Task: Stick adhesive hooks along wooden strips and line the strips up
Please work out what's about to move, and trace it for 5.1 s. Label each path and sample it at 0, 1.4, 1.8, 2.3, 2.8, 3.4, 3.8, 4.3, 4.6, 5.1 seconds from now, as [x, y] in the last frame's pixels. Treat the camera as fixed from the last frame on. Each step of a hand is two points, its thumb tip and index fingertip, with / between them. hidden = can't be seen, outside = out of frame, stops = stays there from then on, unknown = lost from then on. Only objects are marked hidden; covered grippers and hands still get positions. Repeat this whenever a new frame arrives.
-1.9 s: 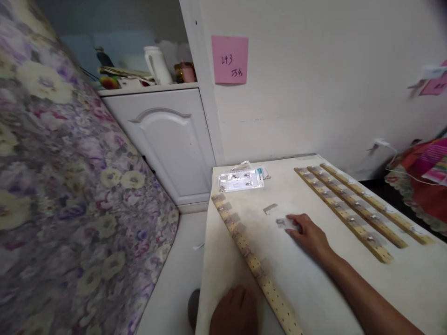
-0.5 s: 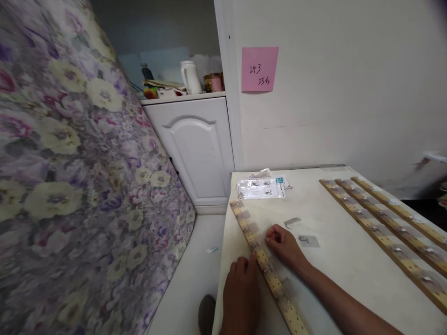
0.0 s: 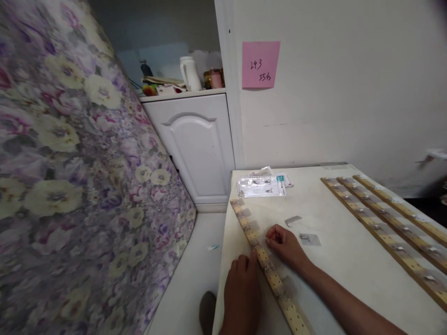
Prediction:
right hand: [269, 242]/[269, 239] [269, 242]/[265, 239] [270, 242]/[265, 239] [269, 242]/[265, 239] [270, 242]/[264, 239] [267, 243]/[261, 243] [267, 243]/[259, 240] [266, 243]/[259, 242] [267, 243]/[259, 238] [297, 242]/[291, 239]

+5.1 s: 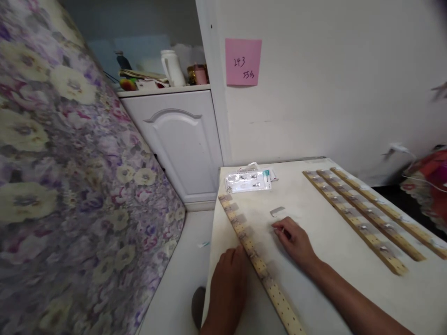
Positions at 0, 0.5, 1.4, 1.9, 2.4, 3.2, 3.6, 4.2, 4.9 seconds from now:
clear adhesive hook: [288, 234] [295, 227] [292, 298] [290, 298] [291, 299] [291, 300] [290, 300] [291, 300] [291, 304]
left hand: [239, 265]/[245, 248] [241, 259]/[244, 247] outside/[282, 324] outside/[287, 319] outside/[292, 320] outside/[292, 319] outside/[292, 319] outside/[293, 321] outside/[294, 324]
right hand: [280, 230]/[275, 228] [299, 231]/[296, 223] [308, 310]/[295, 292] [303, 308]/[292, 290] [305, 309]/[292, 292] [306, 308]/[292, 291] [307, 309]/[292, 292] [307, 309]/[292, 294] [309, 313]/[294, 296]

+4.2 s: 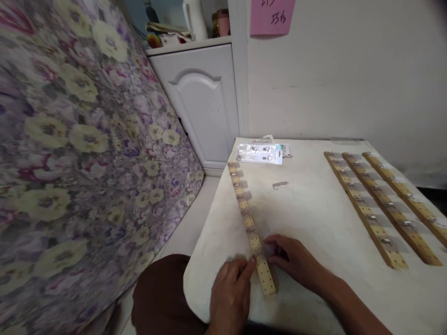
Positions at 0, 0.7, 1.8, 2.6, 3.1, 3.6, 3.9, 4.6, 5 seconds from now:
clear adhesive hook: [280, 185] [280, 185] [280, 185] [279, 185] [284, 198] [299, 256] [274, 273] [270, 279] [268, 279]
right hand: [273, 259]/[264, 246] [273, 261]/[264, 247] [271, 258]/[265, 249] [286, 190]/[285, 183] [293, 198]/[291, 200] [317, 263]/[312, 258] [288, 283]/[282, 272] [277, 278]/[271, 270] [278, 279]/[271, 269]

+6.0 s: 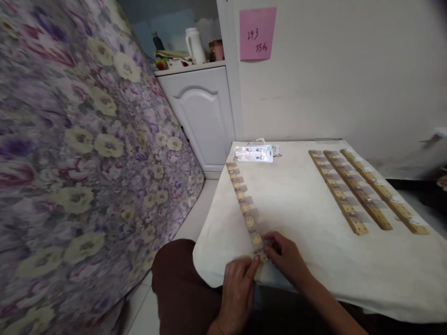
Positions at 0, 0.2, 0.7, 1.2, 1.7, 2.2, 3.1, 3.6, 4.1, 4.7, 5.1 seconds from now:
clear adhesive hook: [262, 252] [262, 253] [262, 253] [262, 253] [261, 253] [261, 254] [270, 262] stops
left hand: [249, 280]/[260, 259] [250, 280]/[260, 259] [250, 279]/[261, 259] [250, 280]/[261, 259] [250, 279]/[261, 259] [249, 278]/[261, 260] [243, 273]/[248, 259] [258, 280]/[254, 260] [264, 286]/[259, 261] [271, 290]/[263, 262] [276, 301]/[266, 268]
right hand: [268, 248]/[263, 241] [268, 249]/[263, 242] [268, 248]/[264, 241] [269, 249]/[264, 242] [266, 248]/[263, 243] [264, 248]/[266, 245] [280, 274]/[275, 273] [274, 274]/[267, 261] [274, 278]/[267, 264] [282, 281]/[273, 262] [284, 289]/[276, 271]

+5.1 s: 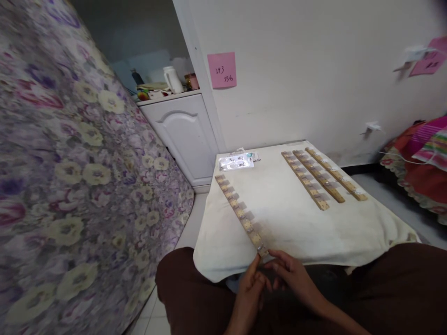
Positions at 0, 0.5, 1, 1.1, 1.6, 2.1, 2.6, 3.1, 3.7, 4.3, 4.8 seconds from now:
perforated wooden strip: [240, 213] [239, 213] [237, 209] [237, 210] [236, 210] [236, 211] [234, 210] [254, 200] [286, 182] [285, 179] [286, 179]
left hand: [265, 272]/[258, 255] [258, 264]/[256, 252] [252, 255]/[252, 245] [251, 255]/[252, 246] [246, 250]/[249, 245] [232, 232]/[230, 225] [232, 219]/[232, 211] [252, 207]/[252, 199] [287, 185]/[288, 180] [288, 181]/[290, 176] [291, 186]/[292, 188]
right hand: [271, 262]/[265, 253] [271, 251]/[269, 248] [265, 246]/[264, 245] [265, 246]/[264, 244] [261, 245]/[259, 243] [260, 243]/[257, 244] [260, 244]/[257, 245] [280, 239]/[273, 239] [305, 211]/[298, 213] [303, 202]/[297, 206] [301, 203]/[299, 206]

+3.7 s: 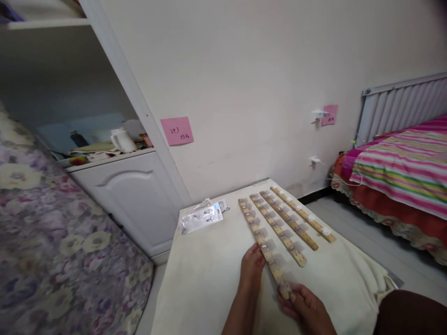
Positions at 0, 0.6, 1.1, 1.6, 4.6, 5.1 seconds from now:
left hand: [263, 252]/[264, 242] [264, 243]/[265, 234] [268, 253]/[271, 251] [279, 271]/[280, 267] unknown
right hand: [290, 290]/[285, 290] [285, 275]/[282, 277] [284, 276]/[284, 277] [287, 281]/[290, 281] [399, 276]/[400, 281] unknown

